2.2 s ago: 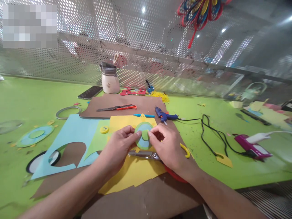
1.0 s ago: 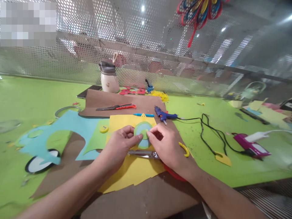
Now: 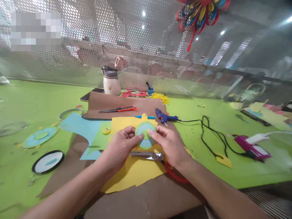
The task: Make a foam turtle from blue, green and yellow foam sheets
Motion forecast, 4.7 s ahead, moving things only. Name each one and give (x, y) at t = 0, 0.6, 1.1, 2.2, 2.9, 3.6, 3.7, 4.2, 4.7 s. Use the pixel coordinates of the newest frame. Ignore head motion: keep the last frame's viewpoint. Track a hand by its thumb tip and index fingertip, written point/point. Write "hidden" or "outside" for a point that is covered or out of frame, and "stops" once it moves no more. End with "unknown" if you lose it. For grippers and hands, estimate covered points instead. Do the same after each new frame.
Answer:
left hand: (147, 135)/(142, 135) (146, 134)/(141, 134) (147, 136)/(142, 135) (146, 134)/(144, 136) (146, 133)/(143, 137) (152, 139)/(141, 136) (152, 139)/(141, 137) (149, 138)/(138, 135) (147, 135)/(142, 133)
right hand: (149, 131)/(150, 135) (158, 130)/(159, 126) (152, 132)/(153, 137) (152, 133)/(153, 139) (152, 133)/(154, 139) (152, 135)/(153, 141) (151, 135)/(153, 140) (150, 136)/(153, 138) (146, 132)/(148, 132)

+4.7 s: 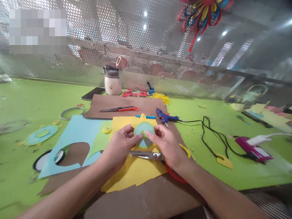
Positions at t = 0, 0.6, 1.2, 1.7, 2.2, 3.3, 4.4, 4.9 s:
blue, green and yellow foam turtle: (144, 134) (147, 138) (145, 136) (146, 134) (142, 129) (133, 121) (138, 124) (138, 126)
small green foam circle: (144, 134) (146, 138) (145, 134) (146, 134) (141, 128) (132, 121) (137, 126) (136, 127)
blue hot glue gun: (164, 117) (164, 117) (164, 117) (164, 117) (162, 117) (202, 118) (176, 139) (176, 143)
left hand: (148, 135)/(143, 132) (149, 135)/(143, 137) (147, 133)/(142, 136) (148, 134)/(146, 137) (141, 129)/(144, 129) (130, 122)/(134, 121) (136, 126)/(138, 126) (136, 128)/(140, 125)
right hand: (147, 132)/(148, 131) (148, 135)/(149, 136) (147, 135)/(146, 136) (149, 134)/(147, 134) (166, 118)/(162, 117) (203, 128)/(185, 130) (175, 155)/(169, 133) (171, 157)/(165, 139)

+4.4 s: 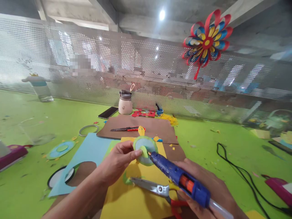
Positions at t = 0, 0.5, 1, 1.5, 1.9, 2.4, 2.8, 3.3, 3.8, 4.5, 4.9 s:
blue, green and yellow foam turtle: (146, 150) (146, 152) (145, 150) (145, 151) (142, 147) (141, 144) (144, 148) (147, 153) (147, 154) (149, 157) (149, 154)
small green foam circle: (144, 151) (143, 153) (143, 150) (143, 151) (142, 146) (141, 144) (144, 148) (147, 153) (147, 154) (149, 157) (148, 154)
blue hot glue gun: (178, 176) (177, 181) (182, 181) (178, 183) (196, 176) (178, 143) (173, 153) stops
left hand: (143, 152)/(145, 152) (144, 154)/(147, 151) (142, 151)/(147, 148) (141, 151)/(146, 149) (141, 147)/(143, 146) (142, 145)/(142, 145) (144, 149)/(143, 151) (148, 155)/(146, 156) (148, 154)/(148, 155) (150, 157)/(150, 157) (147, 156)/(149, 155)
right hand: (182, 192)/(175, 165) (178, 193)/(171, 171) (184, 193)/(177, 171) (180, 192)/(174, 171) (192, 186)/(188, 164) (181, 146)/(178, 142) (166, 148)/(163, 140) (148, 152)/(150, 152) (151, 151)/(149, 152) (151, 151)/(150, 153) (148, 154)/(150, 150)

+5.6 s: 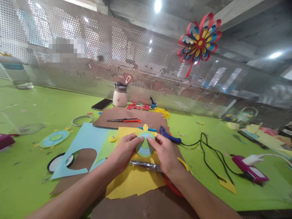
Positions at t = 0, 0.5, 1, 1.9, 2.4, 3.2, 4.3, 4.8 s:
blue, green and yellow foam turtle: (146, 144) (145, 144) (148, 143) (145, 140) (145, 142) (148, 144) (134, 130) (142, 134)
small green foam circle: (146, 143) (146, 143) (148, 143) (145, 140) (145, 142) (148, 144) (134, 130) (141, 134)
left hand: (148, 138)/(147, 141) (149, 138)/(149, 140) (152, 145)/(149, 140) (147, 145)/(146, 137) (149, 141)/(147, 138) (149, 143)/(150, 141) (136, 132)/(134, 129) (143, 135)/(143, 128)
right hand: (148, 137)/(148, 140) (151, 135)/(149, 142) (148, 141)/(148, 139) (149, 141)/(148, 140) (148, 140)/(150, 145) (148, 141)/(148, 143) (161, 131)/(158, 136) (150, 141)/(147, 131)

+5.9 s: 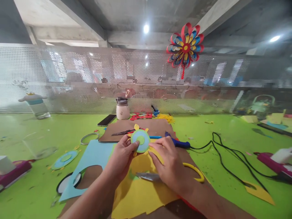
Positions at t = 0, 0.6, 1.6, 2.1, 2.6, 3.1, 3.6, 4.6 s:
blue, green and yellow foam turtle: (140, 141) (139, 140) (134, 136) (141, 138) (141, 138) (137, 135) (130, 131) (133, 135)
small green foam circle: (140, 141) (139, 140) (134, 136) (141, 138) (141, 138) (137, 135) (130, 131) (133, 134)
left hand: (143, 141)/(139, 137) (142, 140)/(138, 137) (135, 136)/(131, 132) (140, 139)/(139, 134) (140, 139)/(139, 133) (137, 137)/(134, 131) (130, 133)/(126, 129) (133, 135)/(128, 129)
right hand: (153, 152)/(148, 145) (152, 157)/(152, 163) (173, 128)/(173, 135) (149, 150)/(146, 143) (149, 149)/(150, 151) (151, 148)/(153, 153) (175, 126)/(176, 130) (166, 143)/(166, 142)

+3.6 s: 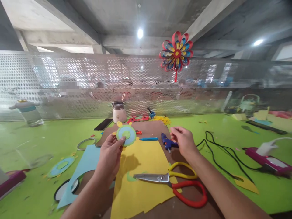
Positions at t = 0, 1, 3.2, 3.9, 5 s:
blue, green and yellow foam turtle: (126, 135) (129, 139) (140, 149) (148, 150) (148, 154)
small green foam circle: (126, 135) (129, 138) (140, 149) (148, 151) (148, 153)
left hand: (127, 136)/(123, 133) (130, 139)/(125, 133) (141, 149)/(139, 139) (148, 150)/(144, 139) (151, 155)/(151, 152)
right hand: (169, 127)/(171, 131) (163, 144)/(162, 143) (176, 126)/(173, 123) (151, 147)/(149, 151) (148, 149)/(148, 152)

